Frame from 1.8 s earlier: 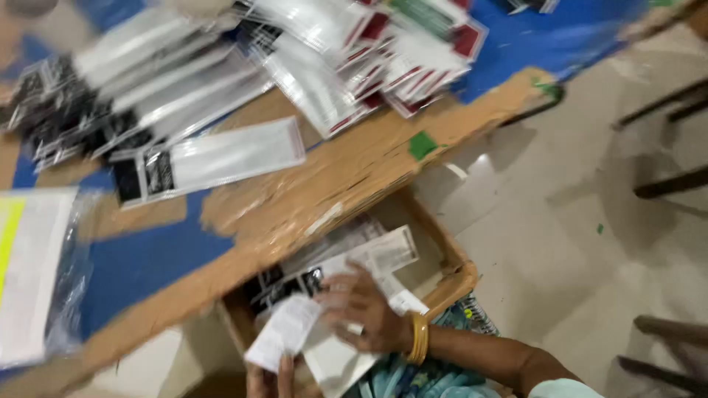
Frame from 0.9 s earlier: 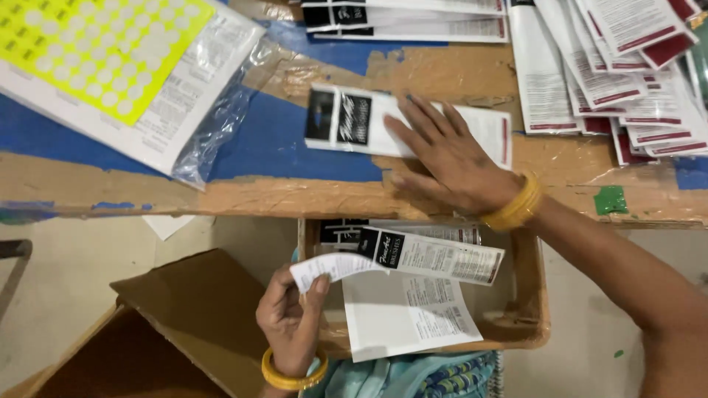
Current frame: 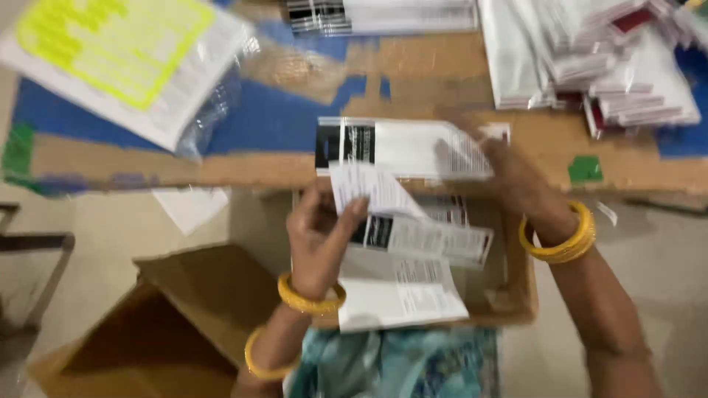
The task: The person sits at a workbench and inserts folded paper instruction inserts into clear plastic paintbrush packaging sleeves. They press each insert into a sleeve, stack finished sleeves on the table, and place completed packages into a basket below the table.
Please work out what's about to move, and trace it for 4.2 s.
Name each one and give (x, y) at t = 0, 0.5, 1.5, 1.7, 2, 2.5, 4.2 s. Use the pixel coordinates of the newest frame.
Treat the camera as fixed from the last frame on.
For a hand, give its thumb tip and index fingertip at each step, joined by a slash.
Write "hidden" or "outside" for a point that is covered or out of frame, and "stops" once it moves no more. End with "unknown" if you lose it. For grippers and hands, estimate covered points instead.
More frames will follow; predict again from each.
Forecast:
white printed label: (374, 190) (412, 177) (416, 149) (415, 150) (415, 150) (420, 150) hidden
left hand: (359, 199)/(356, 184) (391, 187)/(388, 173) (384, 147)/(354, 114) (386, 149)/(356, 112) (386, 151)/(354, 110) (385, 150)/(354, 114) (328, 273)/(310, 243)
right hand: (482, 144)/(447, 112) (449, 191)/(473, 171) (446, 149)/(460, 152) stops

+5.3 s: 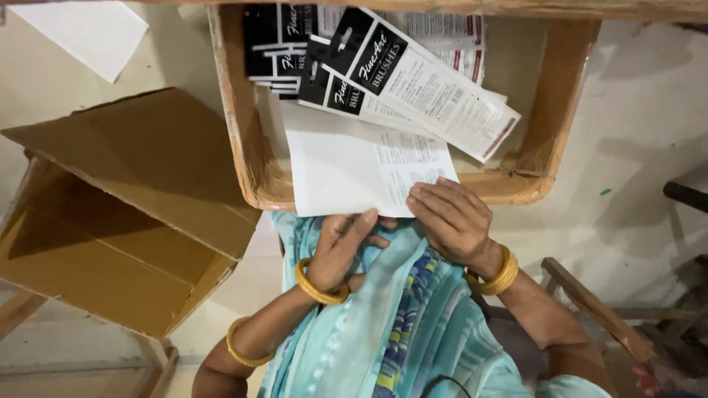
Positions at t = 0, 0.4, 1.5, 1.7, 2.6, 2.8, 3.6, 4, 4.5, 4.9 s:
white printed label: (412, 186) (409, 186) (513, 113) (475, 107) (343, 92) (353, 91) outside outside outside outside
white label backing sheet: (365, 166) (362, 170) (354, 154) stops
left hand: (372, 217)/(391, 211) (383, 218)/(399, 220) (359, 230)/(383, 236) (377, 215)/(392, 185) (308, 110)/(322, 93) (316, 107)/(331, 92) (338, 9)/outside outside outside outside
right hand: (417, 207)/(411, 200) (411, 219)/(408, 202) (540, 125)/(532, 125) (472, 169)/(465, 162) unknown

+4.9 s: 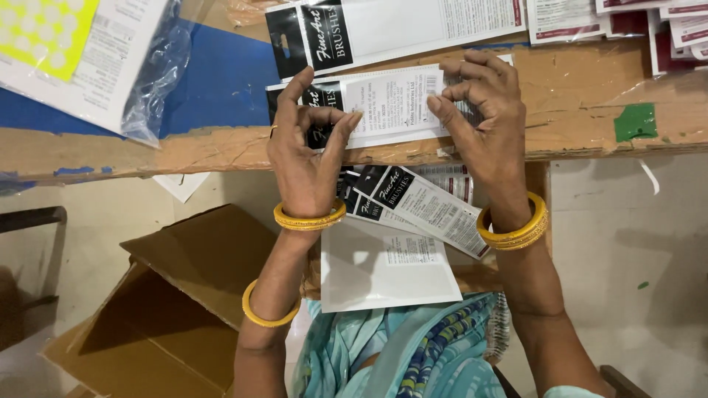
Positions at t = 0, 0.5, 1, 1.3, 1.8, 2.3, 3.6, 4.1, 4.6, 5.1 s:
FineArt brush packaging sleeve: (389, 105) (389, 109) (392, 109) (386, 117) (379, 100) (397, 152) (439, 192) stops
white printed label: (396, 103) (401, 105) (403, 105) (403, 112) (398, 128) (394, 142) (451, 190) stops
white printed label: (412, 251) (412, 251) (412, 251) (412, 251) (412, 251) (412, 251) (415, 281) (414, 281) (524, 226) (377, 249)
white label backing sheet: (385, 268) (385, 268) (385, 268) (385, 268) (385, 268) (385, 268) (382, 288) (383, 296) (396, 287) (396, 287)
left hand: (352, 118)/(308, 68) (352, 121)/(306, 73) (352, 122)/(308, 75) (362, 134)/(342, 88) (368, 125)/(364, 80) (302, 232)/(290, 213) (395, 318)/(402, 305) (402, 319)/(405, 307) (394, 365)/(411, 345) (377, 279)/(386, 245)
right hand: (427, 105)/(439, 105) (426, 108)/(439, 109) (423, 112)/(440, 113) (394, 138)/(442, 72) (353, 177)/(387, 68) (421, 199)/(433, 125) (413, 310)/(409, 290) (417, 293)/(414, 284) (553, 244)/(545, 245) (428, 240)/(424, 186)

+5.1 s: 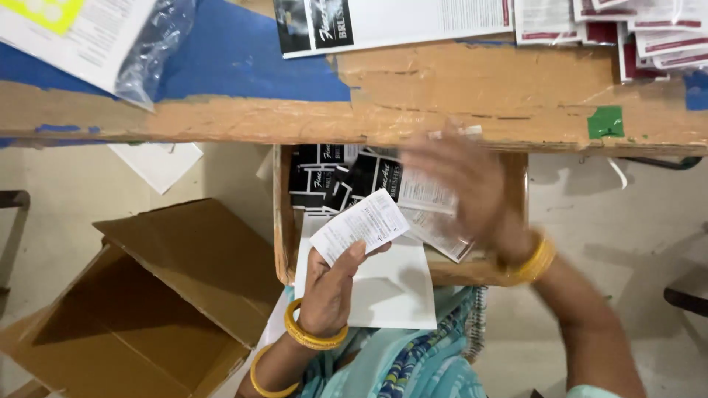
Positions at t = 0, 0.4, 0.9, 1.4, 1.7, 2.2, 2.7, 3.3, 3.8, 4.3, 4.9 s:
FineArt brush packaging sleeve: (393, 20) (391, 61) (400, 83) (400, 83) (400, 83) (397, 85) (396, 86) (395, 89) (392, 95) (406, 228) (403, 194)
white printed label: (360, 227) (354, 189) (395, 159) (410, 82) (409, 80) (406, 82) (402, 84) (405, 88) (385, 95) (406, 226) (411, 195)
white label backing sheet: (382, 282) (382, 282) (382, 282) (382, 282) (382, 282) (382, 282) (382, 282) (382, 282) (382, 282) (382, 282) (378, 305)
left hand: (360, 246)/(369, 217) (355, 208)/(360, 171) (402, 184)/(405, 135) (368, 99)/(336, 54) (365, 94)/(336, 48) (364, 94)/(331, 46) (364, 94)/(330, 44) (383, 101)/(367, 57) (352, 113)/(352, 84) outside outside/(366, 346)
right hand: (408, 203)/(407, 156) (401, 106)/(419, 29) (440, 143)/(449, 140) (445, 85)/(452, 87) (439, 84)/(447, 84) (433, 87)/(443, 89) (431, 87)/(440, 90) (437, 83)/(463, 50) (357, 153)/(398, 62) (464, 221)/(436, 186) (429, 342)/(412, 330)

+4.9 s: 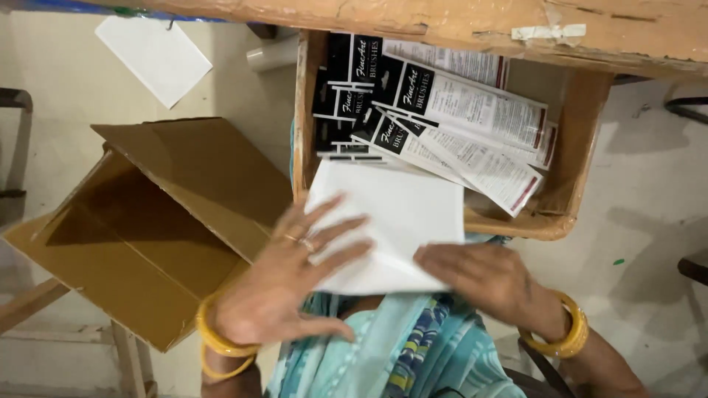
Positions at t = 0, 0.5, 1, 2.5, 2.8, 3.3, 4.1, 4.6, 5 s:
white label backing sheet: (387, 227) (138, 223) (231, 99) hidden hidden hidden hidden hidden hidden
full sheet of printed labels: hidden hidden hidden hidden hidden hidden outside (327, 15) (387, 98)
left hand: (359, 352)/(377, 265) (127, 265)/(119, 241) (227, 159)/(233, 135) outside outside outside outside outside outside
right hand: (440, 270)/(423, 255) (413, 283)/(401, 270) (423, 192)/(410, 172) outside outside outside outside (462, 115)/(457, 96) (499, 211)/(498, 192)

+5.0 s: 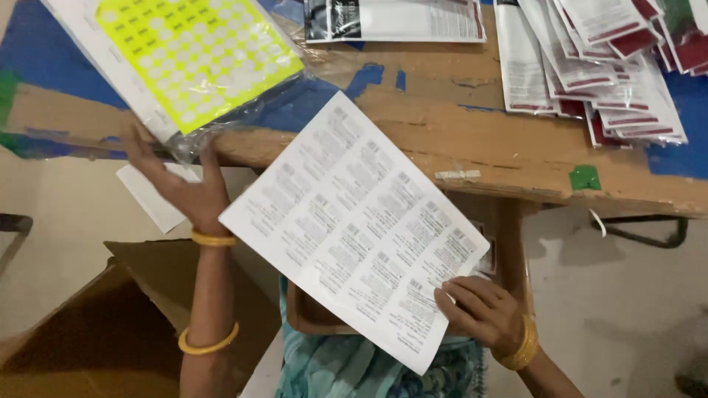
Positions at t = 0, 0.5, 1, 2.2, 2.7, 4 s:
FineArt brush packaging sleeve: (407, 218) (407, 218) hidden (459, 254) (525, 255) (397, 214)
white printed label: hidden hidden hidden hidden (510, 254) (403, 213)
plastic bag of label sheets with yellow stickers: (183, 55) (221, 88) (221, 88) hidden hidden hidden
full sheet of printed labels: (356, 230) (405, 287) (413, 255) (389, 264) (388, 275) (365, 270)
left hand: (216, 141)/(142, 127) (340, 270)/(340, 251) (370, 275)/(356, 241) (395, 288)/(394, 251) (399, 283)/(400, 245) (333, 325)/(311, 284)
right hand: (449, 307)/(442, 290) (429, 373)/(412, 347) (415, 340)/(411, 304) (461, 264)/(459, 252) (589, 295)/(577, 275) (400, 259)/(396, 235)

